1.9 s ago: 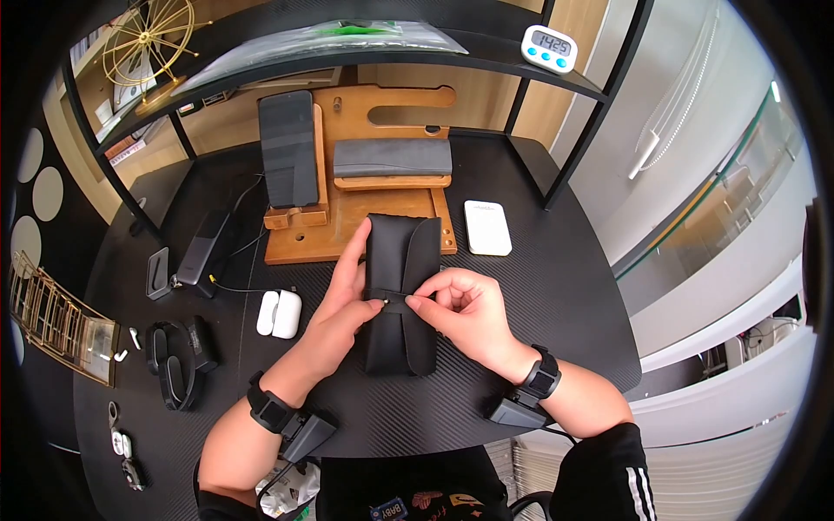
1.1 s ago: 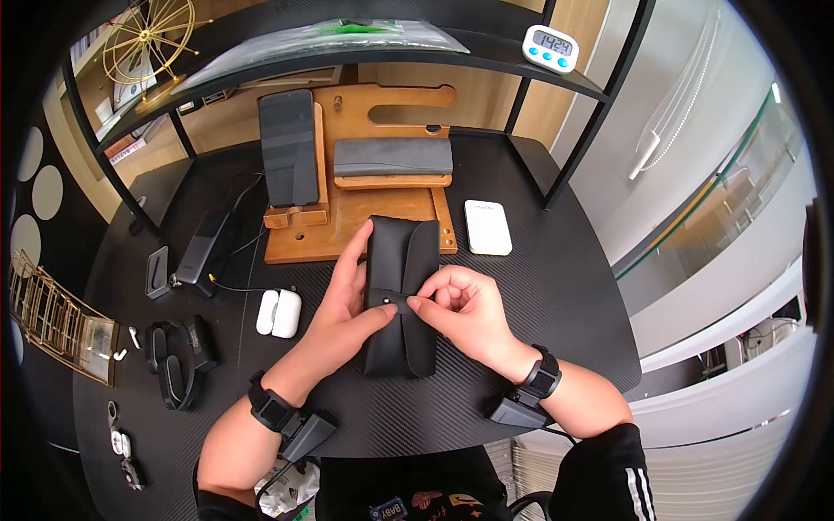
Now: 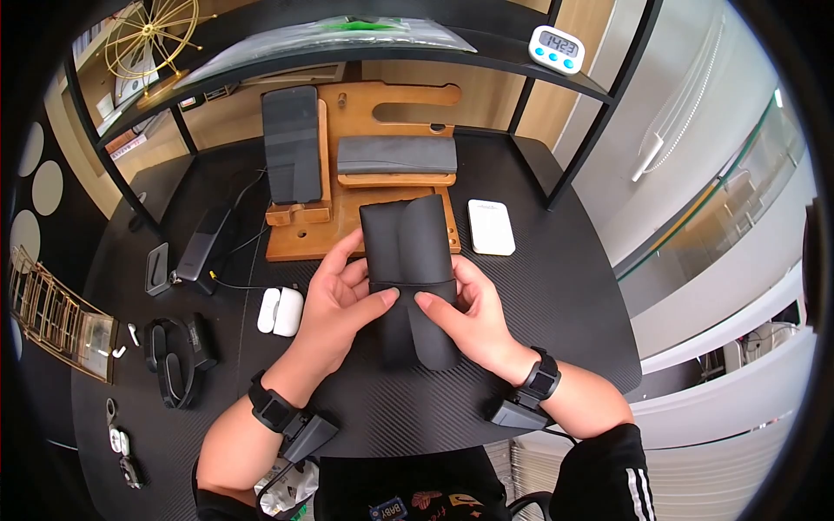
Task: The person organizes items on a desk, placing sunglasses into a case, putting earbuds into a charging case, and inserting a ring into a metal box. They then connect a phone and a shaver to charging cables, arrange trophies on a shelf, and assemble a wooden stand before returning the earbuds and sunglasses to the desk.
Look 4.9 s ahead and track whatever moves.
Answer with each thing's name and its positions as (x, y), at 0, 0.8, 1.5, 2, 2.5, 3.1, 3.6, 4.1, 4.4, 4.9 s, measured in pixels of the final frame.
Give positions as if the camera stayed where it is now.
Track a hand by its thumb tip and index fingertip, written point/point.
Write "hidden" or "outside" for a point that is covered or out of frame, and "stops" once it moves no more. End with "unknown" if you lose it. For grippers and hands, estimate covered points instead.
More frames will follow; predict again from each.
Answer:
left hand: (393, 296)/(366, 225) (387, 285)/(384, 247) (396, 297)/(386, 250) stops

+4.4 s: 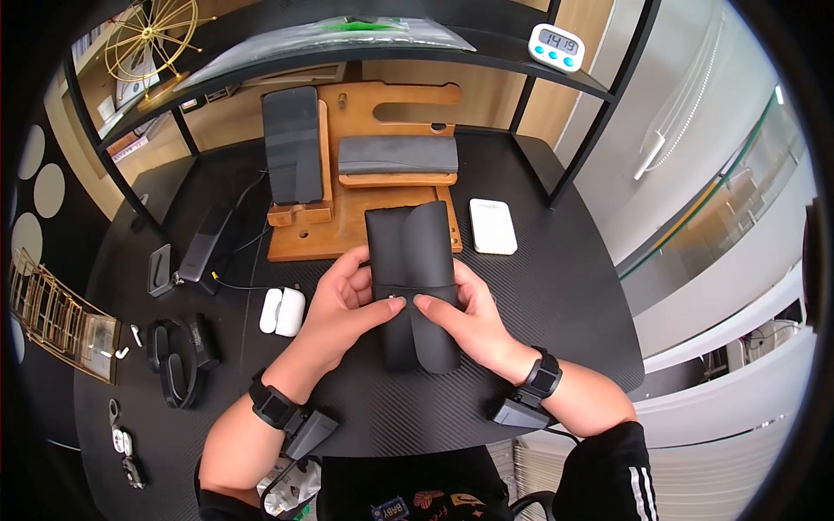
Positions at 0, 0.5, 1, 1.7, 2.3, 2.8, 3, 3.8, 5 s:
black leather glasses case: (412, 287) (413, 291) (392, 253) (405, 259) (409, 260) (412, 260) (411, 260) (408, 261) (539, 187)
left hand: (400, 302)/(392, 250) (390, 283)/(392, 254) (368, 266)/(364, 238) (384, 281)/(381, 254) (320, 240)/(364, 237) (339, 243)/(370, 244) (339, 243)/(367, 244) (341, 243)/(364, 242) (340, 251)/(369, 258)
right hand: (419, 301)/(416, 267) (419, 303)/(414, 268) (430, 286)/(430, 248) (463, 253)/(474, 228) (463, 251)/(478, 221) (472, 248)/(479, 217) (472, 248)/(479, 215) (463, 254)/(468, 224) (594, 184)/(595, 174)

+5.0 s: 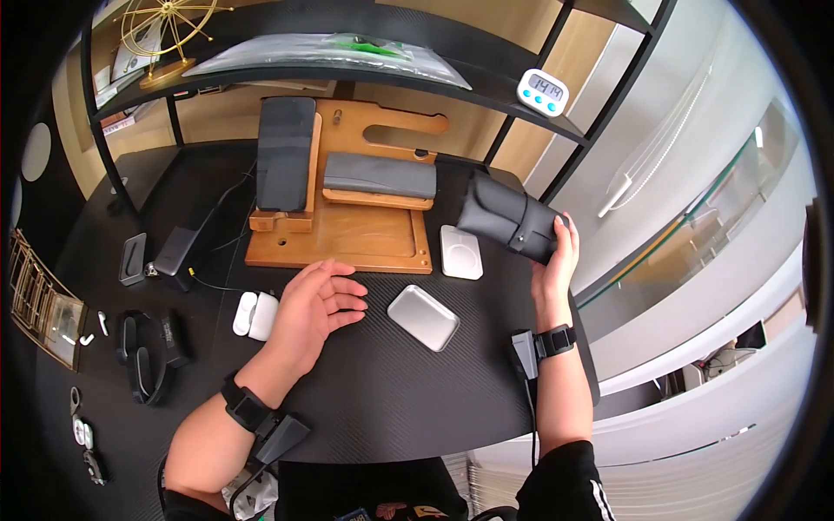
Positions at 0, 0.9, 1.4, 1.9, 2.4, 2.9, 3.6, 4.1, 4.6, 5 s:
black leather glasses case: (512, 219) (507, 238) (502, 236) (508, 235) (504, 245) (496, 251) stops
right hand: (560, 219)/(562, 210) (557, 237)/(558, 239) (544, 240)/(551, 233) (544, 239)/(556, 236) (535, 240)/(548, 237) (556, 234)/(571, 222) (309, 341)/(303, 294) (301, 302)/(301, 284) (332, 313)/(333, 281) (313, 317)/(311, 264)

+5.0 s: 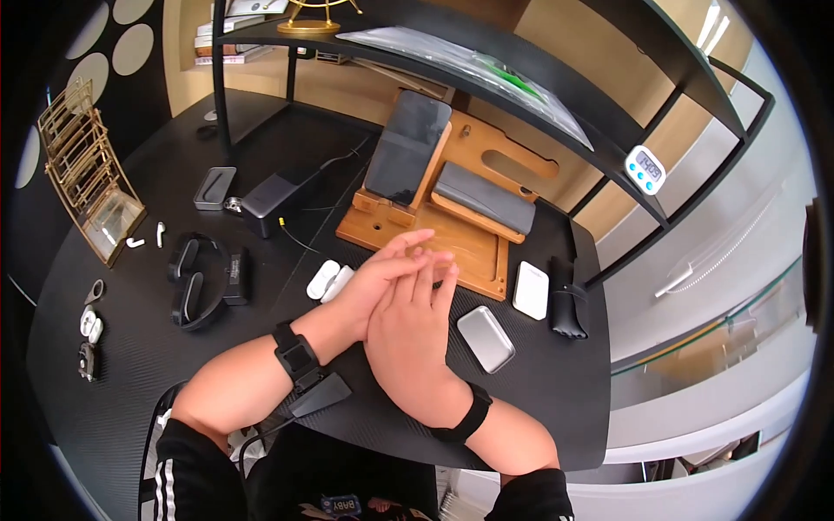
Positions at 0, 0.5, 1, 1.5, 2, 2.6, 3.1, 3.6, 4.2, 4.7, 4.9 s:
white magnetic battery pack: (530, 290) (530, 290) (530, 290) (529, 291) (556, 247) (487, 262) (433, 258) (434, 256) (446, 243) (438, 234) (435, 232)
left hand: (420, 259)/(431, 235) (440, 274)/(456, 256) (426, 260)/(454, 263) (424, 260)/(450, 266) (436, 270)/(457, 271) (446, 267)/(470, 268) (384, 229)/(453, 245) (405, 237)/(451, 282) (418, 251)/(428, 259) (413, 250)/(424, 256) (414, 255)/(421, 258)
right hand: (393, 305)/(411, 257) (422, 326)/(428, 238) (543, 273)/(555, 257) (516, 289)/(538, 267) (573, 247)/(555, 200) (507, 287)/(491, 198) (439, 293)/(441, 209) (445, 260)/(445, 229) (457, 244)/(466, 233) (436, 259)/(454, 244) (437, 258)/(452, 251)

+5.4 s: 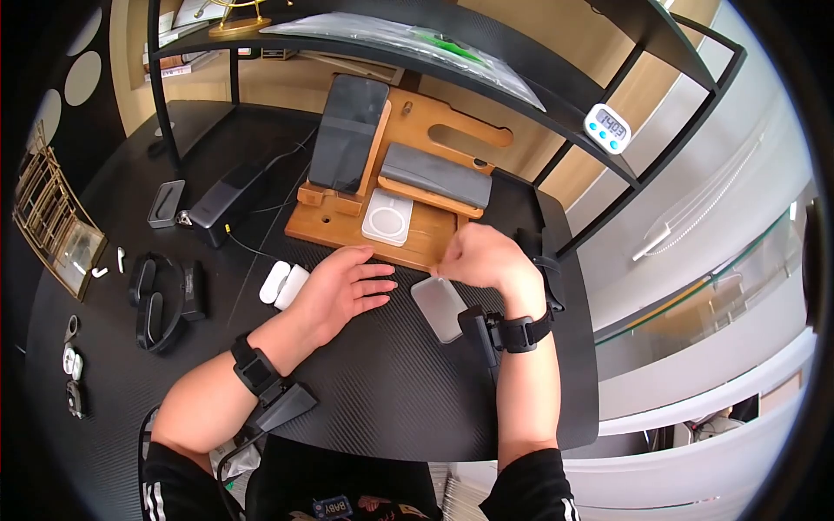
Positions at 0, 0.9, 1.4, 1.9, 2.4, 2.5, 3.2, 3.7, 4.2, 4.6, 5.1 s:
silver tin lid: (440, 307) (305, 288) hidden (78, 408) (85, 412) (83, 413) (81, 416) (85, 413) (86, 414) (86, 416) (69, 418)
teardrop-shaped metal ring: (72, 327) (72, 327) (72, 327) (72, 327) (72, 327) (70, 335) (69, 313) (77, 263) (96, 263) (116, 263) (151, 264)
metal tin base with black foam insert: (165, 203) (165, 203) (165, 203) (165, 203) (165, 203) (165, 203) (165, 203) (165, 203) (165, 203) (161, 222) (134, 239)
left hand: (364, 247)/(377, 250) (386, 256)/(387, 230) (187, 306)/(218, 255) (76, 387)/(88, 372) (87, 385)/(104, 378) (85, 385)/(101, 379) (87, 384)/(104, 379) (85, 383)/(105, 377) (88, 382)/(106, 376) (90, 382)/(110, 376) (80, 376)/(91, 365)
right hand: (441, 272)/(457, 267) (403, 250)/(402, 244) (328, 259)/(324, 210) (95, 318)/(85, 297) (72, 330)/(72, 328) (74, 336)/(75, 332) (68, 319)/(65, 314) (63, 278)/(62, 246) (147, 220)/(155, 205) (158, 225)/(160, 218) (133, 288)/(137, 271)

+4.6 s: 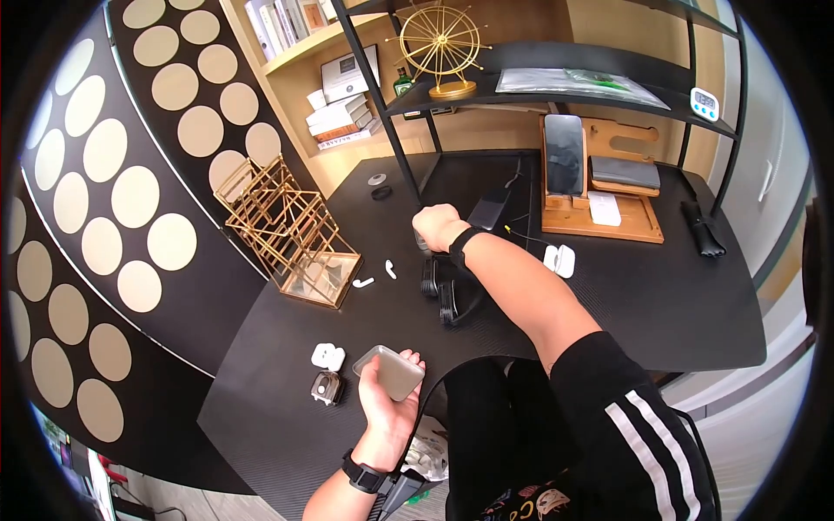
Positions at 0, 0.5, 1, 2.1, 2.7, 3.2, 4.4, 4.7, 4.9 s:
silver tin lid: (390, 373) (403, 353) (576, 270) (612, 270) (609, 273) (610, 278) hidden hidden hidden
teardrop-shaped metal ring: (431, 251) (479, 242) (622, 276) (657, 234) (647, 224) (628, 244) (635, 261) (627, 242) (627, 242)
metal tin base with black foam insert: (424, 240) (455, 228) (595, 248) (608, 248) (603, 248) (605, 254) (605, 259) (608, 259) (611, 257)
left hand: (375, 357)/(398, 352) (398, 333)/(403, 329) (570, 230)/(581, 231) (586, 222)/(616, 226) (585, 221)/(616, 229) (587, 224)/(618, 233) (590, 227)/(619, 238) (592, 225)/(619, 236) (597, 222)/(623, 234)
right hand: (433, 237)/(429, 233) (478, 252)/(478, 242) (620, 276)/(621, 269) (659, 196)/(632, 216) (652, 222)/(638, 207) (643, 241)/(639, 236) (641, 252)/(642, 245) (640, 240)/(634, 214) (641, 243)/(634, 214)

